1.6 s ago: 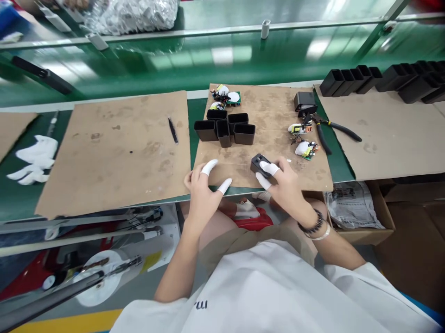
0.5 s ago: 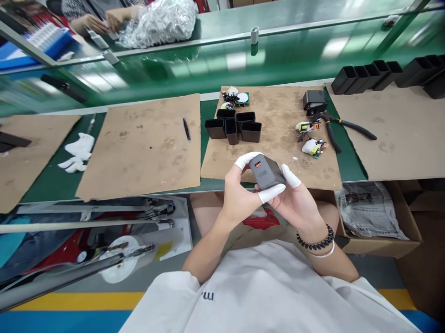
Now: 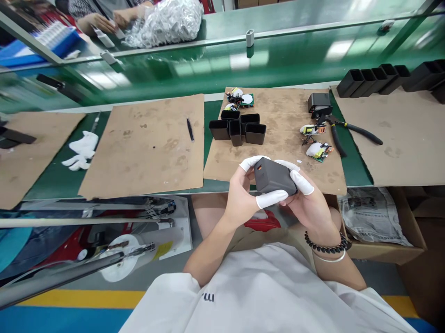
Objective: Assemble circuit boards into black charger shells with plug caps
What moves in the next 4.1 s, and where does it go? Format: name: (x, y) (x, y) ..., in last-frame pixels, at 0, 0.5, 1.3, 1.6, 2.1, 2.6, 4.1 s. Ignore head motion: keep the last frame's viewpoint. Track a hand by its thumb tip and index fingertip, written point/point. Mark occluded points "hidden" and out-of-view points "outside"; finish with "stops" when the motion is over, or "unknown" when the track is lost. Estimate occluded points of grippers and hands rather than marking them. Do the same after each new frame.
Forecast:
black charger with plug cap: (275, 179) (257, 169) (269, 49) (242, 55) stops
black charger shell: (236, 133) (236, 133) (236, 133) (236, 133) (236, 133) (236, 133) (257, 165)
circuit board with plug cap: (230, 107) (230, 107) (230, 107) (230, 107) (272, 117) (275, 116) (325, 183)
circuit board with plug cap: (246, 100) (246, 100) (246, 100) (246, 100) (258, 111) (266, 115) (266, 115)
left hand: (291, 191)/(264, 161) (255, 161)/(265, 166) (242, 169)/(247, 162) (244, 170)/(248, 163) (242, 169)/(246, 164) (244, 169)/(246, 164) (263, 177)/(252, 151)
right hand: (286, 170)/(274, 165) (270, 182)/(266, 158) (277, 63)/(283, 54) (252, 103)/(247, 97) (276, 106)/(279, 106) (275, 126)/(272, 117) (329, 181)/(312, 170)

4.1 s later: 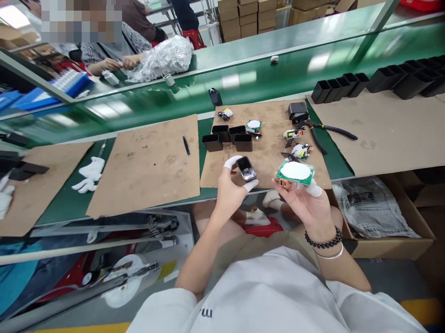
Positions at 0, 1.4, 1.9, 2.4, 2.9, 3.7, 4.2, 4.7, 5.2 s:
black charger shell: (246, 169) (250, 181) (250, 182) (248, 184) (247, 185) (251, 183) (247, 184) (247, 181) (251, 174)
circuit board with plug cap: (295, 174) (269, 183) (266, 182) (262, 183) (258, 183) (258, 182) (252, 182) (254, 177) (255, 171)
left hand: (253, 179)/(241, 157) (262, 191)/(259, 159) (261, 192)/(260, 161) (265, 194)/(259, 165) (261, 195)/(257, 167) (261, 195)/(261, 169) (260, 198)/(254, 170) (256, 189)/(252, 167) (254, 182)/(253, 164)
right hand: (302, 173)/(291, 167) (270, 203)/(286, 170) (269, 197)/(279, 171) unknown

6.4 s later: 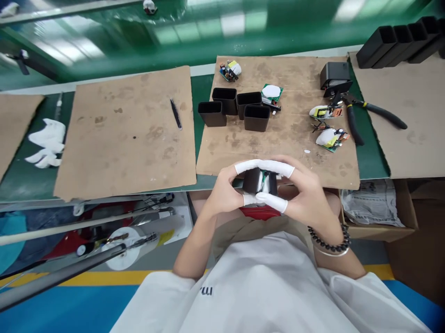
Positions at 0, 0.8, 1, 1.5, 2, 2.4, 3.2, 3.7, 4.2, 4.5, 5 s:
black charger shell: hidden hidden hidden (226, 196) (248, 174) (291, 151) (318, 162) (344, 162) (358, 177) (377, 196) hidden
circuit board with plug cap: (264, 182) (253, 185) (253, 184) (254, 180) (265, 167) (313, 147) hidden hidden hidden hidden hidden
left hand: (268, 201)/(264, 165) (261, 210)/(259, 166) (263, 210)/(260, 167) (266, 195)/(262, 165) (267, 179)/(258, 154) (266, 179)/(259, 150) (263, 174)/(262, 158) (261, 175)/(262, 159) (266, 175)/(264, 159) (277, 183)/(264, 153) (280, 178)/(271, 147)
right hand: (257, 195)/(258, 164) (260, 201)/(258, 168) (263, 199)/(260, 172) (260, 194)/(259, 168) (258, 182)/(266, 162) (291, 163)/(303, 149) (292, 166)/(291, 152) (298, 162)/(302, 149) (307, 161)/(313, 151) (305, 161)/(299, 160) (309, 177)/(295, 167)

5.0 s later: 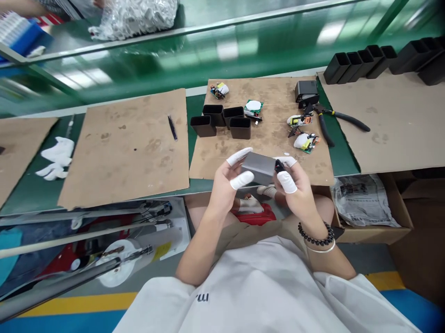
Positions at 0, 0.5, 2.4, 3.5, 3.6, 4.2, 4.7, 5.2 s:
black charger shell: (259, 168) (196, 151) (203, 33) stops
black charger shell: (240, 128) (240, 128) (240, 128) (246, 156) (246, 158) (246, 162) (253, 168) (261, 175)
circuit board with plug cap: (253, 108) (253, 108) (268, 94) (268, 158) (270, 156) (293, 148) (288, 155) (285, 185)
left hand: (256, 174)/(251, 150) (228, 161)/(246, 158) (228, 160)/(223, 145) (253, 170)/(242, 142) (253, 171)/(242, 144) (261, 168)/(241, 161) (257, 189)/(262, 154) (265, 183)/(274, 156)
right hand: (277, 170)/(271, 165) (245, 167)/(248, 151) (260, 104)/(263, 100) (282, 158)/(270, 155) (280, 156)/(272, 157) (293, 155)/(286, 144) (280, 168)/(289, 150) (279, 193)/(291, 175)

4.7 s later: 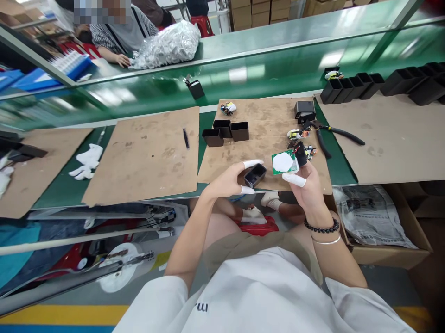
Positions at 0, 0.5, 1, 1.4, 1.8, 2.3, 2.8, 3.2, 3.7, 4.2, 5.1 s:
black charger shell: (254, 175) (260, 178) (260, 183) (258, 183) (258, 183) (257, 183) (256, 183) (257, 177) (252, 169) (250, 168) (256, 166)
circuit board with plug cap: (284, 163) (279, 185) (276, 188) (273, 187) (271, 187) (268, 187) (265, 186) (260, 176) (254, 167) hidden hidden
left hand: (257, 194)/(263, 162) (264, 187)/(272, 163) (267, 189)/(275, 168) (269, 191)/(273, 168) (264, 189)/(272, 169) (261, 189)/(269, 170) (257, 191)/(268, 170) (267, 191)/(259, 165) (262, 176)/(249, 158) (254, 173)/(250, 159) (225, 175)/(217, 162)
right hand: (278, 174)/(287, 159) (275, 194)/(284, 178) (271, 200)/(283, 178) (269, 199)/(279, 180) (269, 198)/(279, 178) (267, 197)/(275, 180) (267, 195)/(268, 178) (264, 182)/(275, 152) (255, 159)/(242, 153) (251, 166)/(245, 166) (255, 172)/(254, 165)

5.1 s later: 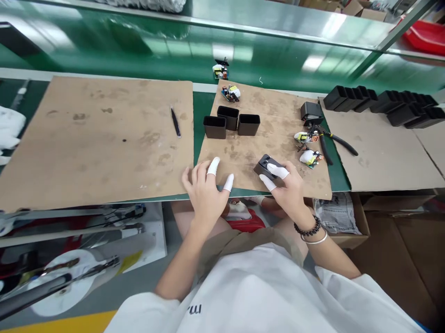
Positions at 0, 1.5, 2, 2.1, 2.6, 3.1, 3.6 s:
black charger shell: (267, 168) (266, 160) (266, 163) (271, 161) (276, 161) (285, 181) (285, 187)
circuit board with plug cap: (220, 70) (220, 70) (230, 113) (232, 121) (240, 161) stops
left hand: (229, 175)/(221, 159) (189, 105)/(187, 97) unknown
right hand: (264, 174)/(265, 167) (261, 170)/(262, 161) (262, 166)/(268, 159) (265, 164)/(274, 159) (270, 166)/(279, 159) (292, 175)/(274, 176) (298, 180)/(284, 182)

